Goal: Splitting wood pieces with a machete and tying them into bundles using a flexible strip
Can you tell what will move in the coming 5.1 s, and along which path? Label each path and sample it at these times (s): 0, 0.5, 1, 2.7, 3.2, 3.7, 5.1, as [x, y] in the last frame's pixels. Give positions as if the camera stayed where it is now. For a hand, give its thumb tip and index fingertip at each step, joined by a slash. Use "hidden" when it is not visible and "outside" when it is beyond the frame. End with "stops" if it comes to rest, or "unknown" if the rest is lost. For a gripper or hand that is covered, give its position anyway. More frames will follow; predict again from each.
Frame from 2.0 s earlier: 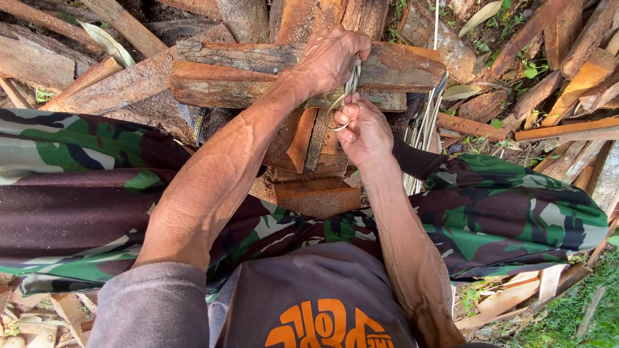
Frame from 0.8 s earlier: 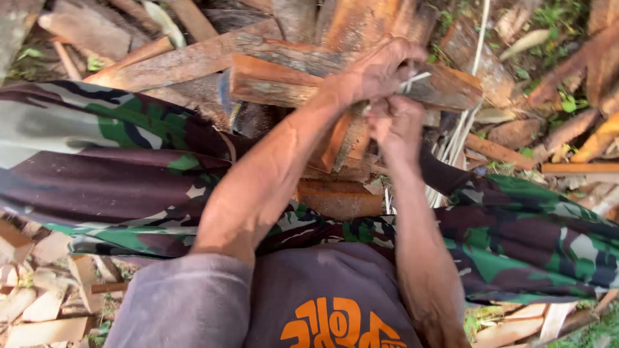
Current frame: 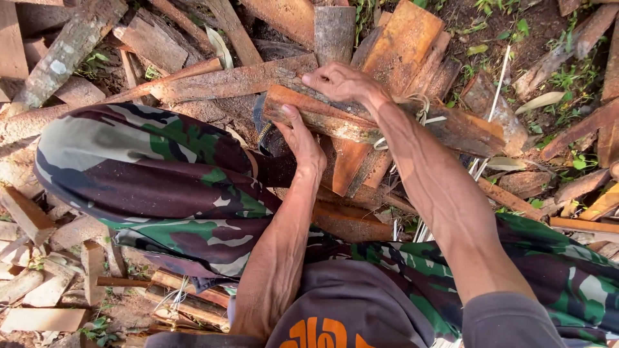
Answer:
bundle of split wood: [382, 121] [378, 107] [382, 70] [345, 87] [339, 87] [334, 97] [334, 97]
pale flexible tying strip: hidden hidden hidden hidden outside outside [415, 152]
left hand: [286, 110]/[273, 118] [375, 51]/[341, 14] [531, 117]/[526, 79] [446, 88]/[436, 59] [461, 80]/[463, 69] [602, 93]/[612, 43] [462, 42]/[463, 45]
right hand: [308, 79]/[307, 81] [400, 38]/[384, 28] [492, 116]/[467, 106] unknown

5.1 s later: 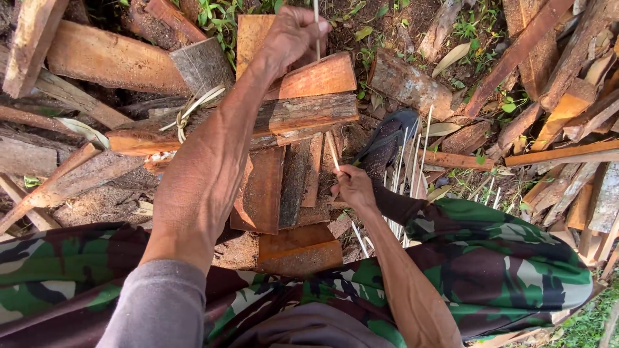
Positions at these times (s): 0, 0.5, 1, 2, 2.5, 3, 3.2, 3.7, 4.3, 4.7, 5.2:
bundle of split wood: [237, 116] [237, 116] [237, 116] [239, 116] [247, 113] [241, 111] [241, 114] [241, 114] [235, 114] [228, 130] [215, 135]
pale flexible tying strip: [332, 150] [342, 160] [342, 167] [330, 64] [335, 75] [336, 102] [337, 113] [340, 126] [335, 119] [329, 125] [388, 39]
left hand: [327, 28]/[329, 30] [308, 9]/outside [308, 31]/[311, 17] [336, 101]/[328, 56] [339, 99]/[336, 55] [335, 100]/[330, 60] [336, 97]/[330, 58] [341, 92]/[329, 52] [338, 90]/[327, 53] [343, 94]/[331, 60] [336, 116]/[334, 96]
right hand: [339, 178]/[334, 168] [353, 206]/[352, 198] [361, 220]/[365, 202] [365, 38]/[361, 24] [392, 72]/[398, 69] [340, 143]/[337, 135] [341, 154]/[340, 144] [381, 200]/[379, 203] [360, 147]/[378, 167] [327, 93]/[341, 112] [321, 101]/[345, 116]

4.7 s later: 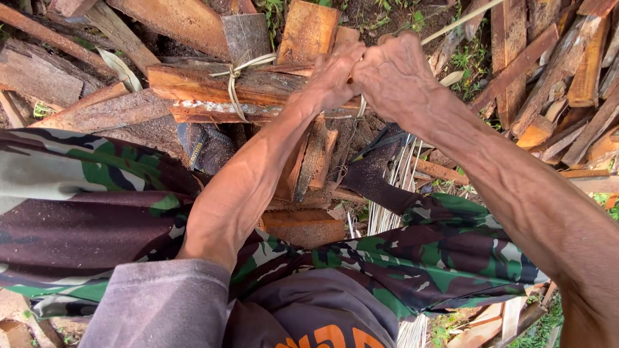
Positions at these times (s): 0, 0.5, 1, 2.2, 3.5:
bundle of split wood: [269, 93] [268, 85] [267, 89] [288, 73] [288, 73]
pale flexible tying strip: [363, 102] [437, 26] [361, 79] [351, 63] [345, 42]
left hand: [378, 78]/[370, 51] [376, 88]/[371, 77] [366, 75]/[369, 75] outside/[341, 2] [341, 4]/outside
right hand: [373, 67]/[383, 84] [374, 67]/[395, 80] [430, 104]/[431, 64] [349, 73]/[335, 89] [352, 60]/[342, 73]

